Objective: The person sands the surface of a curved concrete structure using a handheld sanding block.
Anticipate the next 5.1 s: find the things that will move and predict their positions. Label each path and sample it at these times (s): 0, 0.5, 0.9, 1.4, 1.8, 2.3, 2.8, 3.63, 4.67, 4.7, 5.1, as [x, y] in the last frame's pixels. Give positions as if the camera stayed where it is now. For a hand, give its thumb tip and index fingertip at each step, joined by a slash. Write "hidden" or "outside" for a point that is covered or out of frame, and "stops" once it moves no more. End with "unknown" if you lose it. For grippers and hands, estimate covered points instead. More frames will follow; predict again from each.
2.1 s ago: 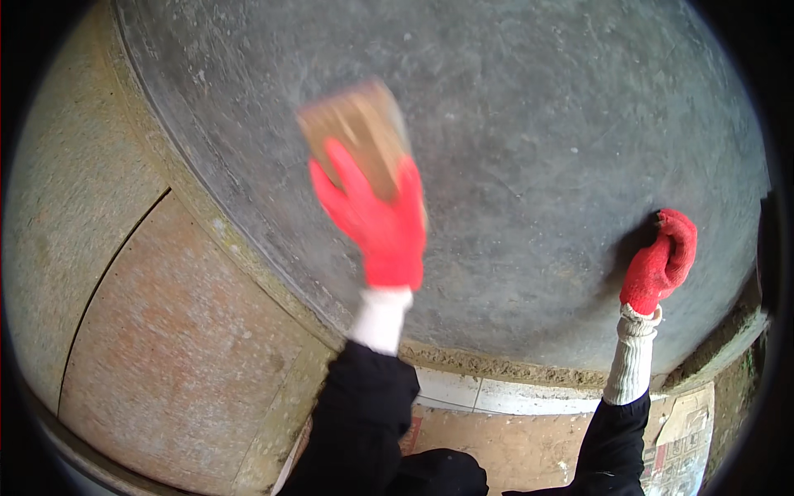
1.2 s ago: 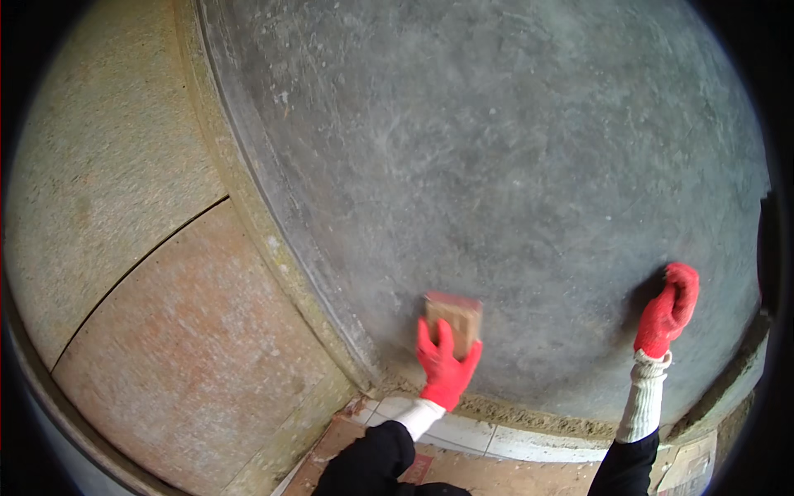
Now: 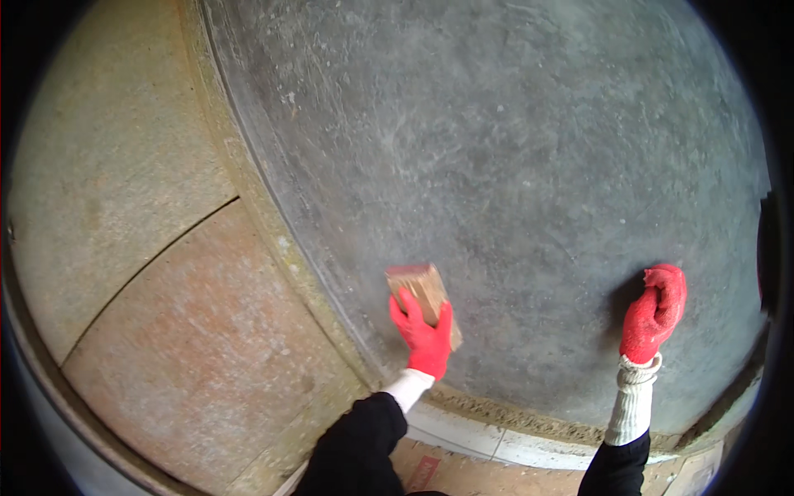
wooden sanding block: [423, 301] [400, 277] [347, 168] [339, 198] [389, 309] [379, 265] [333, 197] [411, 348] [391, 258] [404, 269] [437, 285]
left hand: [444, 298]/[399, 277] [429, 280]/[384, 258] [376, 167]/[323, 154] [361, 193]/[317, 183] [410, 310]/[375, 289] [392, 270]/[349, 250] [361, 194]/[317, 177] [433, 358]/[398, 340] [431, 276]/[371, 253] [441, 288]/[383, 265] [475, 305]/[424, 279]
right hand: [651, 289]/[650, 279] [638, 294]/[633, 282] [650, 296]/[644, 284] [643, 302]/[637, 287] [644, 298]/[637, 283] [649, 299]/[642, 285] [655, 296]/[645, 279] [664, 290]/[655, 271] [656, 289]/[644, 270] [656, 289]/[643, 271] [645, 288]/[630, 274]

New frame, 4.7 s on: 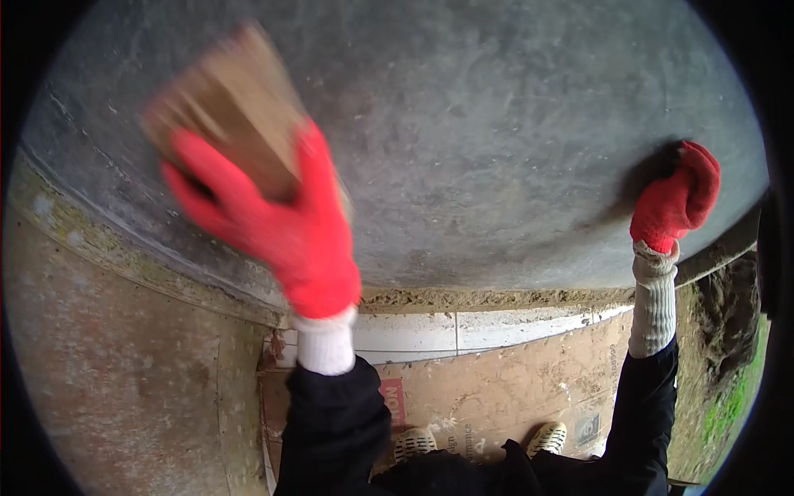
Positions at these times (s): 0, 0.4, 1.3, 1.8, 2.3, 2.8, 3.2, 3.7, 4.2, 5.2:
wooden sanding block: [242, 130] [333, 142] [431, 262] [479, 267] [496, 268] [600, 240] [647, 243] [625, 235] [666, 231] [687, 225]
left hand: [334, 148]/[190, 142] [414, 169]/[307, 133] [396, 293]/[398, 266] [313, 344]/[289, 307] [320, 366]/[302, 320] [373, 377]/[343, 316] [445, 271]/[427, 196] [613, 116]/[660, 85] [601, 43]/[644, 13] [591, 52]/[635, 30]
right hand: [684, 164]/[682, 141] [681, 161]/[676, 141] [407, 286]/[425, 259] [440, 277]/[454, 254] [440, 275]/[436, 262] [555, 248]/[602, 229] [633, 245]/[658, 244] [607, 250]/[643, 236] [639, 243]/[684, 232] [660, 237]/[702, 234]

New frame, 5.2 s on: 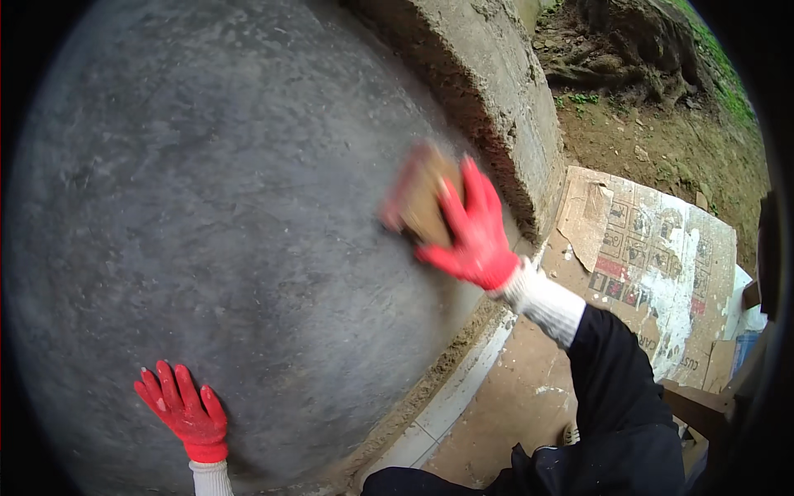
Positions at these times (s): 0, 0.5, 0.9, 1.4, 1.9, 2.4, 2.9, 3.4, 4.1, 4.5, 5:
wooden sanding block: [428, 198] [431, 185] [351, 118] [281, 72] [352, 155] [430, 192] [242, 50] outside outside [364, 149] [444, 216]
left hand: [197, 385]/[175, 358] [195, 387]/[170, 361] [192, 389]/[168, 364] [198, 386]/[174, 362] [210, 386]/[184, 360] [225, 370]/[207, 351] [229, 376]/[211, 358] [232, 372]/[214, 352] [234, 369]/[211, 347] [233, 364]/[208, 340] [230, 363]/[204, 340]
right hand: [428, 248]/[444, 180] [430, 243]/[450, 175] [364, 201]/[371, 112] [314, 163]/[307, 61] [364, 217]/[358, 135] [417, 232]/[425, 159] [270, 115]/[263, 20] unknown

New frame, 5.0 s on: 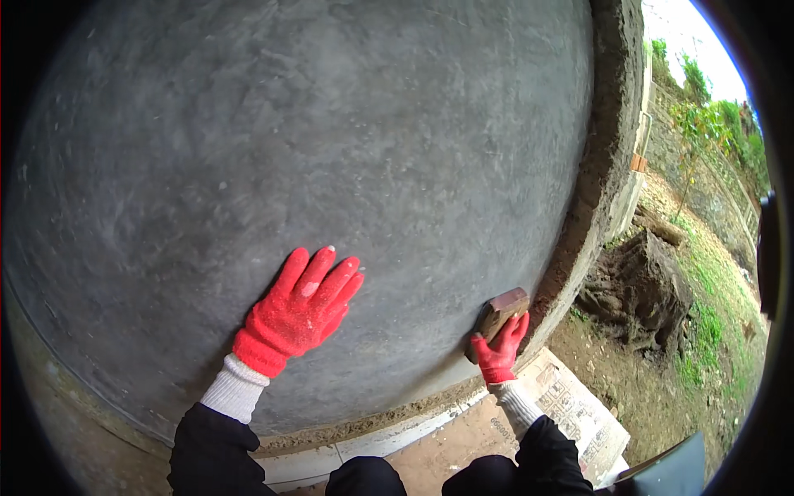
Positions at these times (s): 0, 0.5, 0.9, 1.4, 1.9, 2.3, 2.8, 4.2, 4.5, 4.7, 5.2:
wooden sanding block: [500, 320] [502, 232] [521, 151] [456, 272] [425, 348] [424, 186] [385, 102] [380, 293] [333, 275] [334, 174] [248, 132]
right hand: [475, 324]/[519, 300] [471, 252]/[524, 217] [487, 162]/[543, 117] [424, 297]/[467, 252] [417, 363]/[436, 334] [383, 241]/[433, 183] [351, 160]/[413, 68] [337, 337]/[374, 297] [309, 322]/[328, 269] [294, 250]/[333, 178] [223, 212]/[246, 134]

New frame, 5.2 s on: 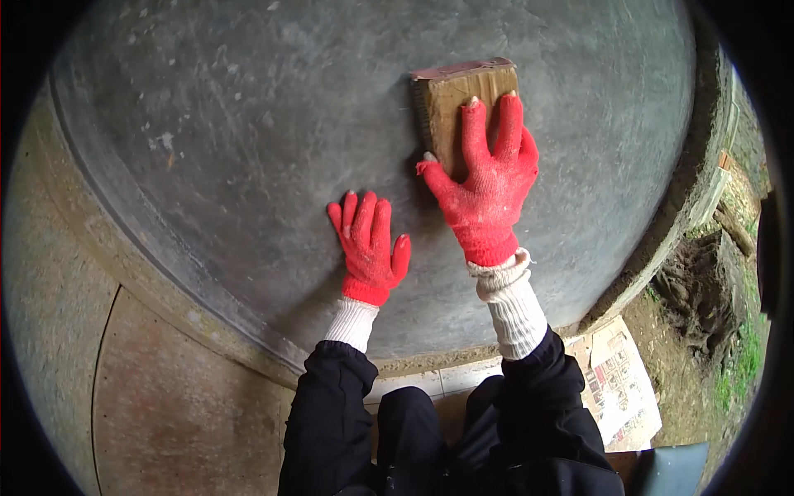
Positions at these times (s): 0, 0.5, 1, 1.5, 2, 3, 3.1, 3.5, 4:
wooden sanding block: [466, 124] [454, 178] [417, 281] [399, 283] [395, 239] [381, 244] [395, 295] [335, 219] [251, 160]
left hand: [402, 234]/[379, 198] [334, 211]/[303, 182] [335, 219]/[308, 188] [373, 289]/[357, 269] [429, 251]/[373, 245] [408, 253]/[377, 246] [419, 288]/[398, 281] [377, 230]/[336, 220] [301, 167]/[244, 149]
right hand: [435, 181]/[472, 130] [416, 219]/[446, 174] [402, 301]/[413, 279] [392, 312]/[395, 289] [417, 236]/[406, 198] [492, 93]/[485, 49] [490, 95]/[483, 50] [470, 123]/[465, 78] [425, 241]/[403, 218]

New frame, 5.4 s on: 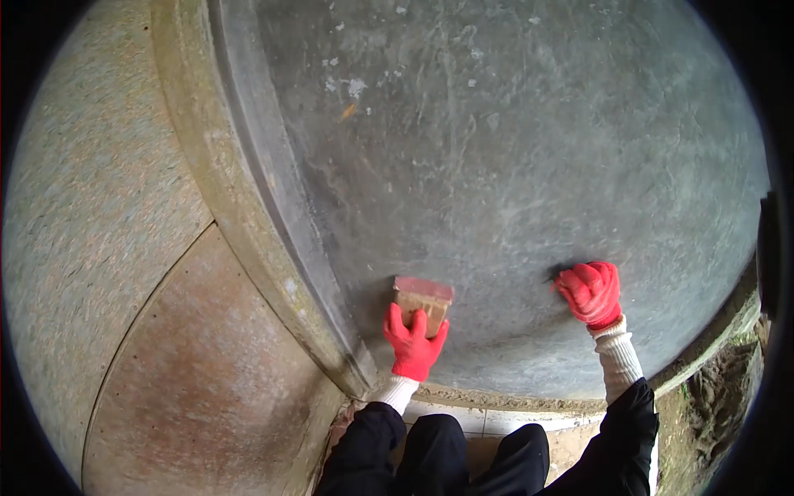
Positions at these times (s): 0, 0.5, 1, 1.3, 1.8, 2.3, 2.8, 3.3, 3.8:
wooden sanding block: [421, 305] [440, 297] [384, 223] [400, 292] [407, 333] [386, 301] [354, 220] [414, 231] [440, 330]
left hand: [442, 304]/[415, 287] [460, 312]/[440, 300] [412, 242]/[371, 219] [427, 299]/[395, 282] [433, 335]/[406, 322] [413, 313]/[383, 301] [392, 235]/[347, 214] [451, 255]/[417, 232] [454, 337]/[428, 327]
right hand: [565, 284]/[565, 274] [564, 282]/[569, 271] [566, 283]/[571, 273] [567, 284]/[570, 273] [570, 279]/[573, 271] [573, 280]/[575, 271] [582, 279]/[579, 271] [579, 282]/[577, 273] [572, 280]/[572, 270]

